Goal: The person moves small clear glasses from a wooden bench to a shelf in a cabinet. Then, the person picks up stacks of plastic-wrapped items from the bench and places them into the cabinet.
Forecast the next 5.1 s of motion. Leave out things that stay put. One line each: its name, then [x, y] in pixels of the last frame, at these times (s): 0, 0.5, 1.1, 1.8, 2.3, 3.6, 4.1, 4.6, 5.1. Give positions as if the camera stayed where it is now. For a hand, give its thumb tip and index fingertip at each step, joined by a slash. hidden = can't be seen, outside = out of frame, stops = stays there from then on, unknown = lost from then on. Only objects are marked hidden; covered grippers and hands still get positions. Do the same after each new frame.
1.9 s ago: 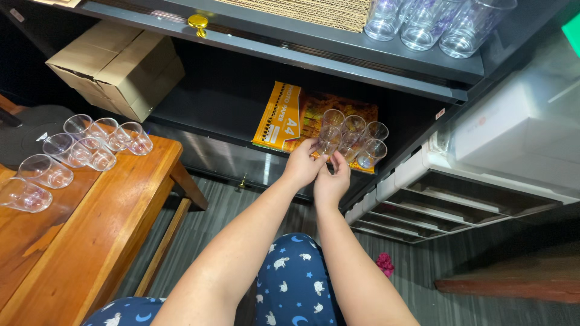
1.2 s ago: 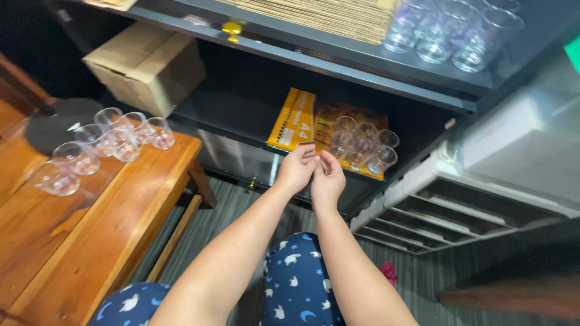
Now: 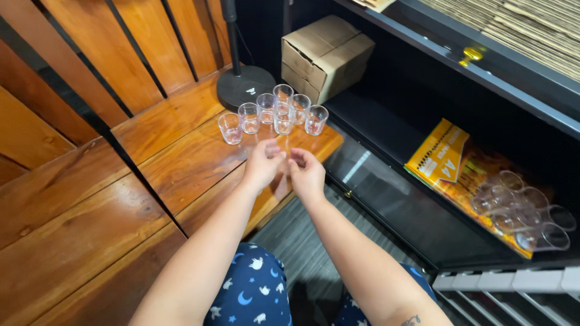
small clear glass: [284, 119] [284, 118] [285, 121] [302, 142] [395, 152] [474, 170] stops
left hand: [286, 154]/[276, 142] [281, 142]/[272, 118] [284, 143]/[274, 122] [302, 159]/[290, 136] [387, 172]/[385, 144] [463, 179]/[458, 161] [470, 180]/[469, 166] [451, 181]/[455, 170] [377, 180]/[387, 170]
right hand: [290, 160]/[292, 148] [283, 137]/[298, 120] [284, 138]/[297, 120] [301, 156]/[314, 141] [389, 166]/[407, 155] [473, 169]/[480, 175] [472, 170]/[479, 177] [466, 172]/[473, 177] [381, 171]/[389, 166]

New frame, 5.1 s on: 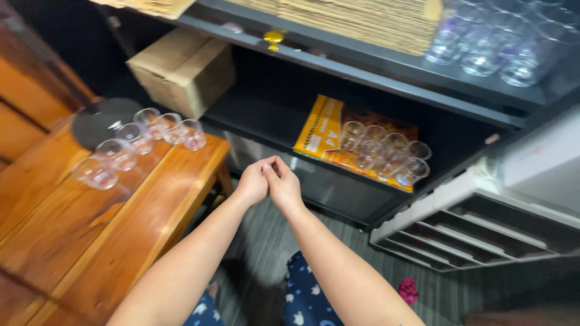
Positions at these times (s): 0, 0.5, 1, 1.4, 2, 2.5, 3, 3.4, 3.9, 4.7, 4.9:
small clear glass: [190, 135] [190, 135] [190, 135] [196, 130] [205, 132] [283, 131] [334, 140] [346, 140] stops
left hand: [271, 172]/[278, 159] [208, 184]/[209, 169] [190, 156]/[188, 147] [193, 145]/[189, 131] [205, 149]/[200, 133] [278, 149]/[276, 130] [324, 152]/[325, 136] [335, 153]/[336, 137] [334, 154]/[339, 135] [336, 155]/[337, 137] [333, 155]/[333, 138]
right hand: [261, 164]/[273, 156] [193, 182]/[202, 169] [205, 154]/[210, 144] [195, 145]/[208, 127] [207, 145]/[219, 129] [283, 143]/[298, 131] [326, 151]/[344, 144] [335, 156]/[353, 147] [340, 156]/[354, 147] [339, 156]/[354, 148] [338, 162]/[349, 156]

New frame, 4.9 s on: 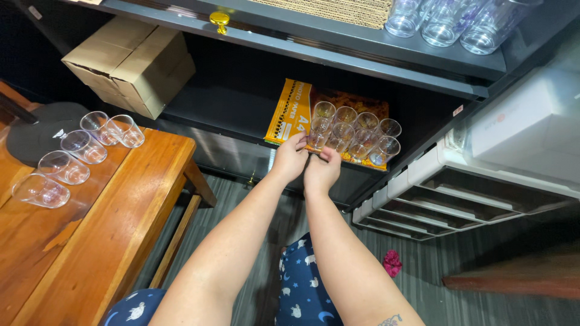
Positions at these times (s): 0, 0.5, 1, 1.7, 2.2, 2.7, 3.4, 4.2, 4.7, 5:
small clear glass: [127, 131] [127, 131] [127, 131] [124, 138] [125, 137] [147, 135] [268, 121] [291, 119] [296, 117] [297, 116]
left hand: [306, 150]/[305, 131] [275, 167]/[278, 153] [155, 180]/[155, 166] [125, 165]/[108, 144] [130, 165]/[109, 141] [151, 163]/[132, 136] [256, 143]/[256, 116] [279, 123]/[285, 116] [285, 122]/[289, 113] [288, 122]/[292, 111]
right hand: [313, 156]/[323, 148] [282, 167]/[283, 162] [191, 164]/[188, 161] [124, 158]/[136, 127] [124, 152]/[134, 127] [146, 150]/[157, 129] [263, 137]/[280, 120] [281, 125]/[297, 122] [289, 123]/[299, 122] [292, 122]/[300, 123]

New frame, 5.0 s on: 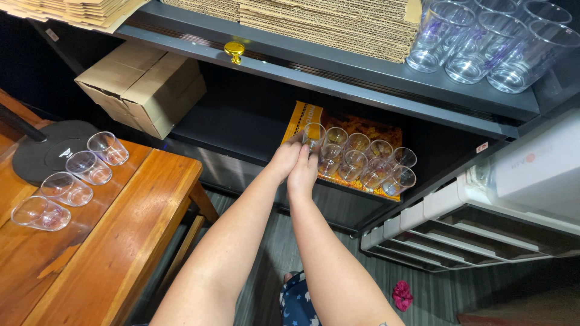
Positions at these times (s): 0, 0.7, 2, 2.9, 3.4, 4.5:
small clear glass: [42, 214] [42, 214] [42, 214] [66, 211] [193, 162] [287, 132]
left hand: [302, 142]/[306, 132] [266, 174]/[269, 164] [44, 222]/[14, 212] [85, 218]/[58, 206] [204, 171]/[186, 154] [290, 138]/[282, 126]
right hand: [306, 144]/[314, 143] [267, 164]/[267, 156] [62, 227]/[76, 199] [85, 231]/[93, 197] [198, 184]/[207, 158] [277, 151]/[294, 138]

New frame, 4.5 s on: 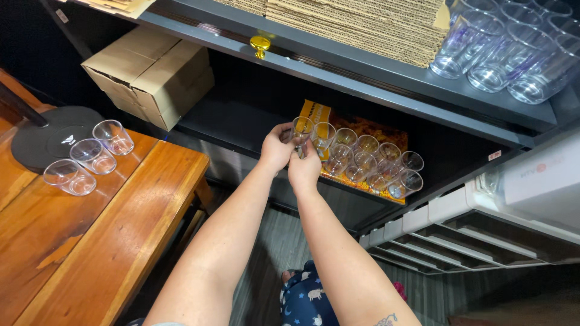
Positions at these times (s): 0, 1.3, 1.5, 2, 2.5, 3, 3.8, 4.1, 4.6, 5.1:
small clear glass: [70, 177] [70, 177] [70, 177] [70, 177] [70, 177] [70, 177] [161, 168] [228, 158] [300, 145] [308, 148]
left hand: [303, 137]/[295, 124] [264, 161]/[259, 149] [232, 178]/[229, 163] [133, 220]/[129, 206] [58, 197]/[30, 184] [85, 185]/[67, 168] [165, 181]/[145, 162] [231, 170]/[218, 151] [302, 163]/[291, 145] [311, 163]/[299, 146]
right hand: [291, 150]/[308, 138] [265, 166]/[263, 155] [235, 180]/[229, 171] [157, 223]/[151, 213] [86, 204]/[89, 186] [68, 196]/[89, 171] [163, 185]/[177, 164] [227, 173]/[242, 156] [297, 163]/[313, 154] [302, 165]/[317, 159]

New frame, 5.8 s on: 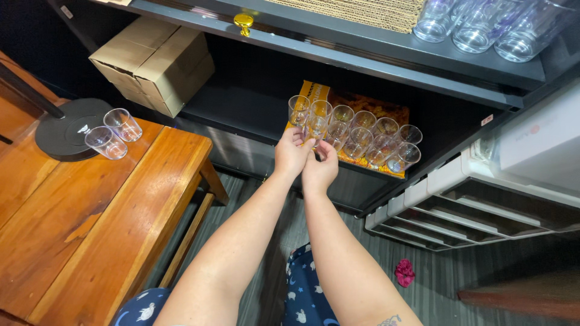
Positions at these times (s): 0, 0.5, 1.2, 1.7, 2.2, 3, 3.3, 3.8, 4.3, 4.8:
small clear glass: [106, 143] [106, 143] [106, 143] [107, 145] [113, 144] [133, 151] [182, 140] [271, 130] [286, 129] [285, 129]
left hand: [317, 140]/[303, 129] [281, 154]/[277, 151] [151, 178]/[149, 171] [109, 156]/[93, 147] [125, 155]/[102, 140] [136, 160]/[116, 152] [188, 150]/[170, 138] [273, 140]/[262, 124] [289, 140]/[277, 123] [289, 140]/[276, 123]
right hand: [307, 149]/[320, 141] [279, 156]/[278, 151] [138, 184]/[136, 179] [113, 161]/[127, 140] [114, 162]/[121, 137] [137, 166]/[142, 145] [185, 154]/[195, 136] [265, 147]/[284, 132] [279, 149]/[297, 135] [280, 153]/[296, 137]

